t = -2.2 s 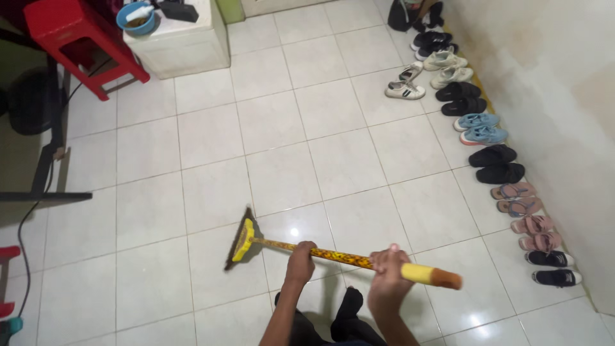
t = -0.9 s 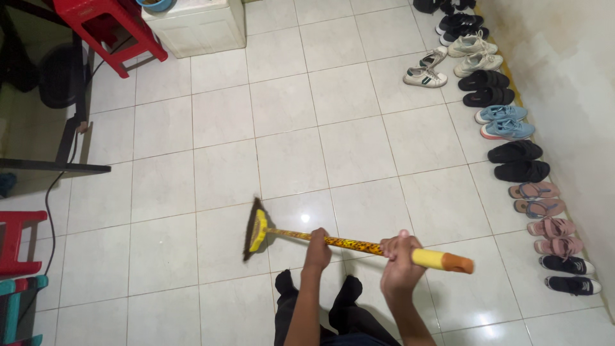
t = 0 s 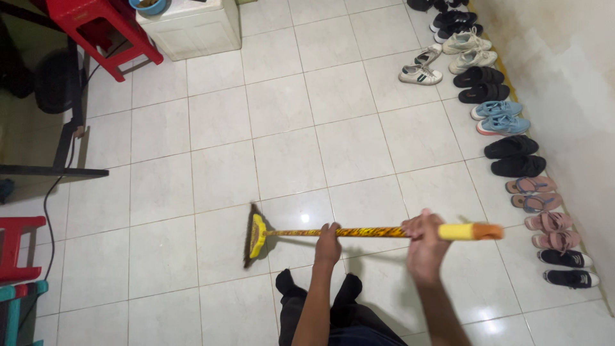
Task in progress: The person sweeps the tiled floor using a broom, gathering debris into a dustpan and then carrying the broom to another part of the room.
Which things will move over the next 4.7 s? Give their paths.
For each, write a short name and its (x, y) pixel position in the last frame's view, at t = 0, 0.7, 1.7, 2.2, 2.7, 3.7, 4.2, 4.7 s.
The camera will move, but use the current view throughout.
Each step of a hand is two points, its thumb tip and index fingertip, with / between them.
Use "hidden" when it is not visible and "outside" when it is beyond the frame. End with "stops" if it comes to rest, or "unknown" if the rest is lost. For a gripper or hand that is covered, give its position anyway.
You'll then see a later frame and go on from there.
yellow broom with leopard-print handle: (346, 232) (421, 240) (402, 253) (453, 265) (379, 236) (394, 260) (395, 265) outside
left hand: (334, 239)/(338, 229) (406, 243)/(412, 236) (381, 253)/(387, 241) (432, 264)/(438, 260) (359, 233)/(374, 227) (377, 254)/(386, 251) (377, 258)/(384, 255) (425, 283)/(435, 277)
right hand: (426, 212)/(424, 231) (536, 249)/(528, 278) (507, 274)/(497, 292) outside (454, 297)/(436, 306) (500, 344)/outside (477, 324)/(458, 338) outside

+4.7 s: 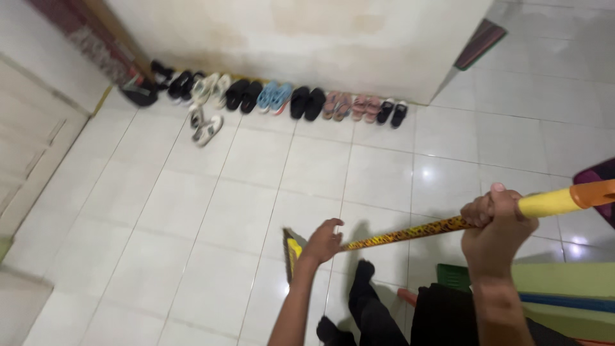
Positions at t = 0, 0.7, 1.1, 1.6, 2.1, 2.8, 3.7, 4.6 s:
yellow broom with leopard-print handle: (382, 239) (544, 185) outside outside outside outside outside outside
green dustpan with blue handle: (454, 279) (454, 279) (454, 279) (454, 279) (454, 279) (454, 279) outside outside
left hand: (341, 235)/(341, 222) (479, 146)/(490, 148) (554, 151)/(558, 156) outside outside outside outside outside
right hand: (497, 191)/(499, 221) outside outside outside outside outside outside outside

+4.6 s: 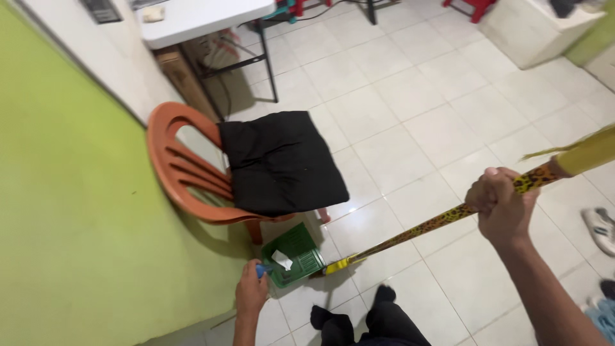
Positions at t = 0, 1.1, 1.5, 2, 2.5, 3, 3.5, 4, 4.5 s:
yellow broom with leopard-print handle: (418, 231) outside outside outside outside outside outside (588, 64) (572, 59)
green dustpan with blue handle: (290, 256) (400, 247) (412, 226) (419, 190) (428, 182) (428, 185) (415, 184) (415, 179) (411, 185)
left hand: (263, 272)/(257, 261) (426, 231)/(423, 222) (447, 194)/(444, 183) (463, 159)/(462, 150) (470, 150)/(467, 139) (472, 144)/(467, 135) (464, 152)/(460, 144) (469, 151)/(467, 145) (470, 151)/(468, 145)
right hand: (490, 174)/(503, 197) outside outside outside outside (611, 54)/outside (610, 58)/outside (579, 56)/(590, 64) (566, 50)/(576, 58)

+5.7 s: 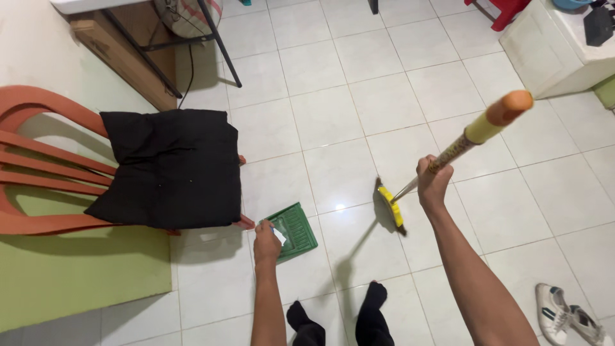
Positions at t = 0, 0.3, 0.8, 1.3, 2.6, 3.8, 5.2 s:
yellow broom with leopard-print handle: (427, 173) (403, 182) (376, 185) (351, 185) (329, 197) (232, 224) (40, 273)
green dustpan with blue handle: (289, 233) (282, 230) (286, 222) (290, 231) (260, 245) (189, 284) (122, 292)
left hand: (271, 236)/(271, 226) (262, 238)/(260, 226) (262, 235)/(262, 223) (276, 234)/(272, 225) (248, 254)/(246, 244) (108, 302)/(106, 288) (9, 325)/(2, 314)
right hand: (423, 159)/(427, 176) (397, 171)/(401, 187) (368, 177)/(378, 191) (352, 171)/(358, 188) (327, 179)/(336, 197) (222, 210)/(236, 228) (37, 267)/(41, 279)

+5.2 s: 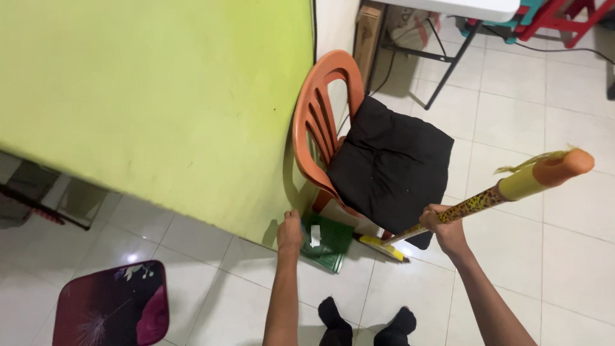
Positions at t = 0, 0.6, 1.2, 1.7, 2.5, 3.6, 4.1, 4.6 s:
yellow broom with leopard-print handle: (432, 221) (457, 233) (486, 246) (586, 289) outside outside outside outside
green dustpan with blue handle: (324, 241) (328, 242) (320, 261) stops
left hand: (295, 227)/(295, 216) (290, 231)/(289, 218) (340, 199)/(344, 185) (483, 248)/(490, 241) outside outside outside outside
right hand: (428, 215)/(434, 227) (453, 223)/(460, 240) (488, 236)/(491, 253) (597, 273)/(587, 292) outside outside outside outside

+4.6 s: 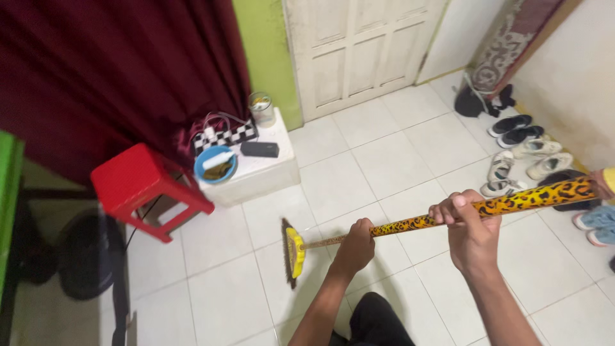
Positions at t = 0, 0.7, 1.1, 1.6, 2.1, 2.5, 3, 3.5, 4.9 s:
yellow broom with leopard-print handle: (377, 231) (406, 179) (418, 187) (408, 200) (418, 229) (453, 270) (496, 314) (452, 279) (517, 317)
left hand: (370, 234)/(370, 229) (395, 194)/(397, 191) (403, 203)/(409, 201) (390, 212)/(399, 212) (397, 238)/(408, 235) (431, 273)/(437, 269) (466, 307)/(473, 312) (426, 271)/(431, 270) (478, 312)/(489, 313)
right hand: (459, 200)/(459, 213) (519, 151)/(513, 174) (540, 190)/(530, 208) (518, 245)/(498, 252) (497, 271)/(473, 278) (538, 318)/(516, 326) outside (522, 321)/(517, 336) outside

